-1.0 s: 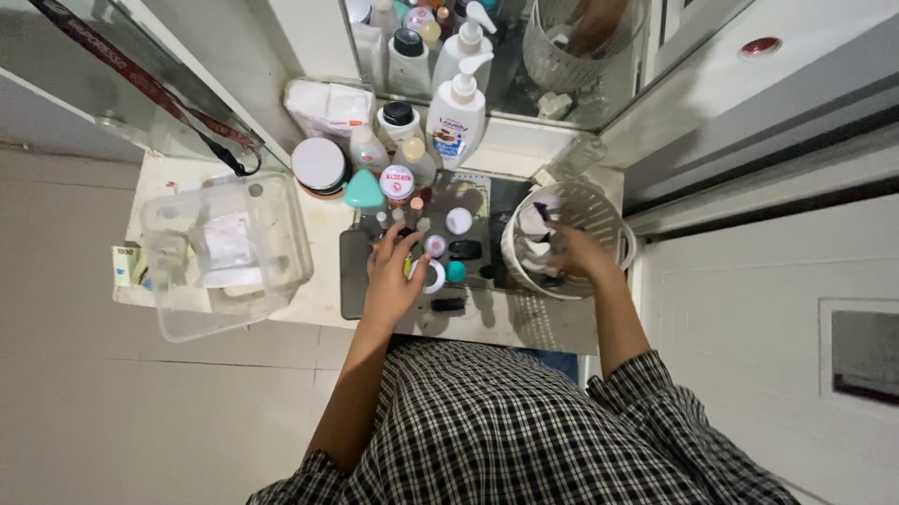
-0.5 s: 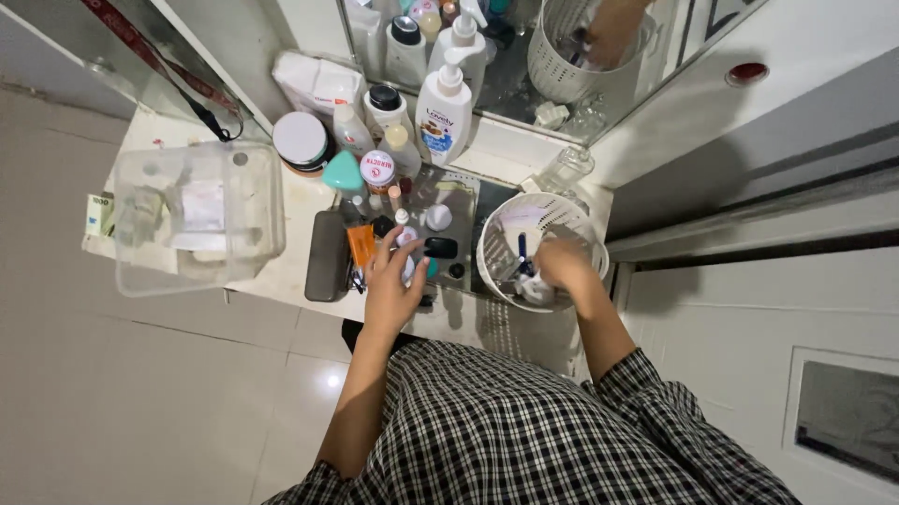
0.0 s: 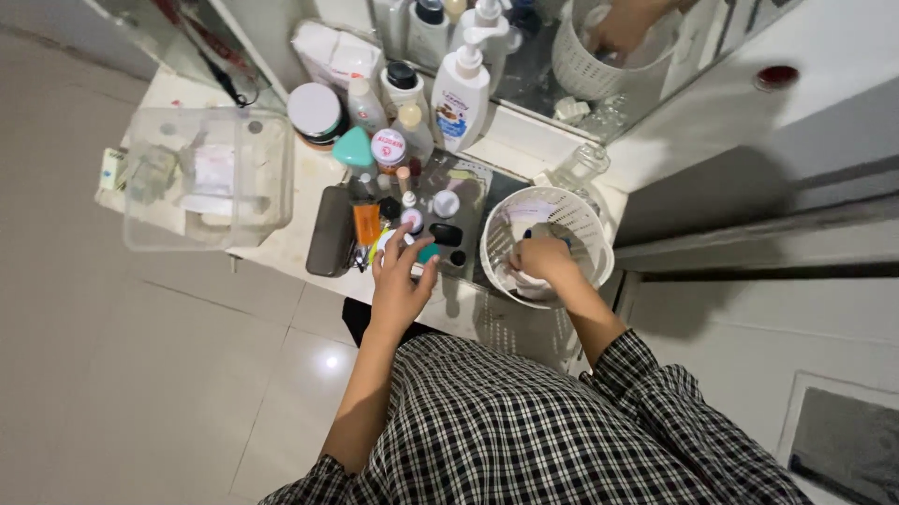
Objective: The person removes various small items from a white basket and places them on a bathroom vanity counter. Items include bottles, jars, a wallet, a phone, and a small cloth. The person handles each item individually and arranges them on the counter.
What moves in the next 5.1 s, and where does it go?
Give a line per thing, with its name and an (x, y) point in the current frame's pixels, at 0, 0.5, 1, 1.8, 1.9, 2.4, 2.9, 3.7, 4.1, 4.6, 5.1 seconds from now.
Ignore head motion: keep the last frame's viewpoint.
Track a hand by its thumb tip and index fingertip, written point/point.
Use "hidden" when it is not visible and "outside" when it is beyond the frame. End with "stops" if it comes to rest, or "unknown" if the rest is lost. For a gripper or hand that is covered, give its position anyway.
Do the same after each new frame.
small white patterned cloth: (528, 281) (524, 277) (534, 252) (504, 226) stops
metal nail clipper: hidden hidden (517, 240) (420, 233) (407, 229) (325, 193) (299, 193) (350, 221) (355, 232) (361, 248) (361, 248)
thin black and white cosmetic pen: hidden hidden hidden (476, 240) (454, 241) (369, 201) (331, 218) (464, 217) (505, 234) (496, 268) (511, 260)
left hand: (437, 260)/(433, 240) (425, 270)/(419, 250) (495, 274)/(493, 237) (432, 243)/(439, 247) (418, 243)/(421, 242) (340, 208)/(349, 218) (313, 200)/(323, 215) (353, 235)/(352, 224) (400, 234)/(403, 210) (450, 257)/(461, 239) (449, 240)/(429, 217)
right hand: (524, 263)/(522, 260) (521, 260)/(512, 254) (533, 242)/(532, 225) (466, 236)/(452, 217) (438, 243)/(429, 226) (360, 202)/(352, 191) (307, 212)/(303, 204) (457, 201)/(457, 193) (495, 224)/(493, 208) (479, 263)/(473, 257) (501, 264)/(496, 224)

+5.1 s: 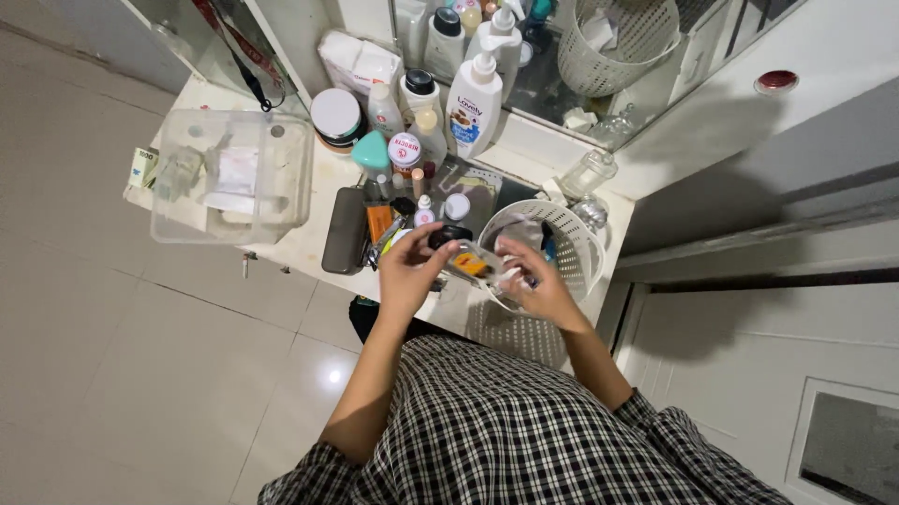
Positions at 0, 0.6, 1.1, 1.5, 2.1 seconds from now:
thin black and white cosmetic pen: (517, 272) hidden hidden hidden (457, 240)
small clear bottle with orange label and black cap: (473, 262) (525, 264) (523, 260) (503, 250) hidden
left hand: (457, 249)/(439, 227) (428, 267)/(414, 234) (422, 268)/(405, 233) (421, 267)/(405, 220) (405, 252)/(384, 197)
right hand: (507, 275)/(504, 237) (518, 275)/(537, 262) (523, 256)/(543, 255) (512, 247)/(517, 243) (437, 238)/(438, 225)

